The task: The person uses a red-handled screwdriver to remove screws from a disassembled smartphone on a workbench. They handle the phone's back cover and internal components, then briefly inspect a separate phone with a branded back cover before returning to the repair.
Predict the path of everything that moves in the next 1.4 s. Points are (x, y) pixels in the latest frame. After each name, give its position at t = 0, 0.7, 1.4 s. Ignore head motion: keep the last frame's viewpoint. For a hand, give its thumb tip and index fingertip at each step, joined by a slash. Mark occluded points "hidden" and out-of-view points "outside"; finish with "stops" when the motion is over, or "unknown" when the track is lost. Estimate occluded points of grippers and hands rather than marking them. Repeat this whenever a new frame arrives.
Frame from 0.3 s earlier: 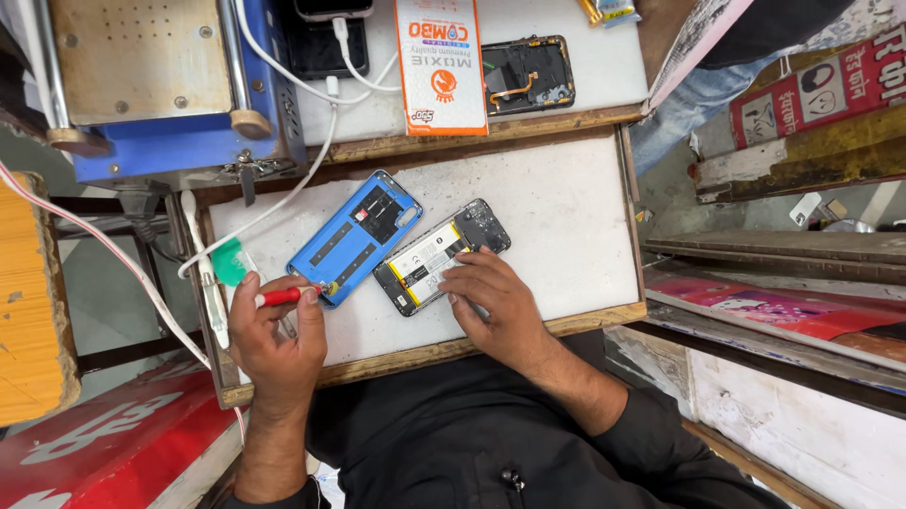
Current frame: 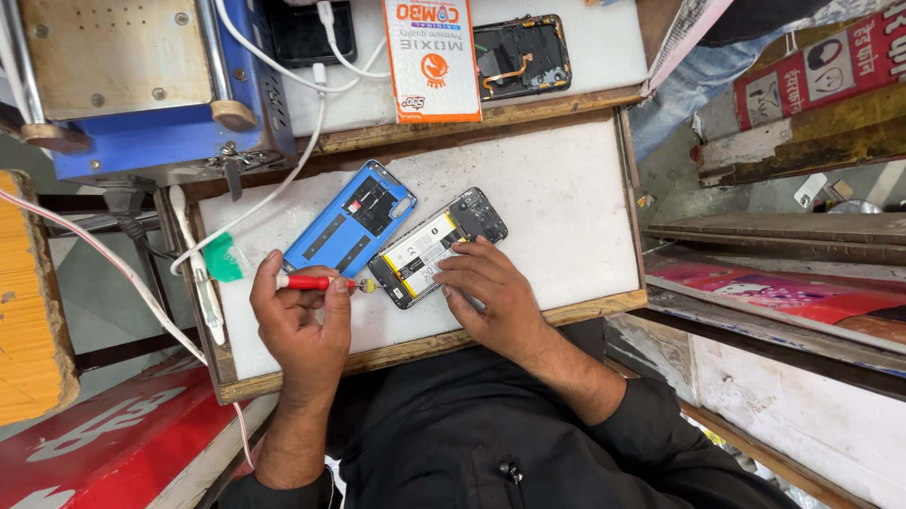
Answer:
red-handled screwdriver: (320, 283) (344, 289) (404, 311)
left hand: (339, 283)/(281, 254) (364, 290)/(311, 255) (408, 314)/(413, 308)

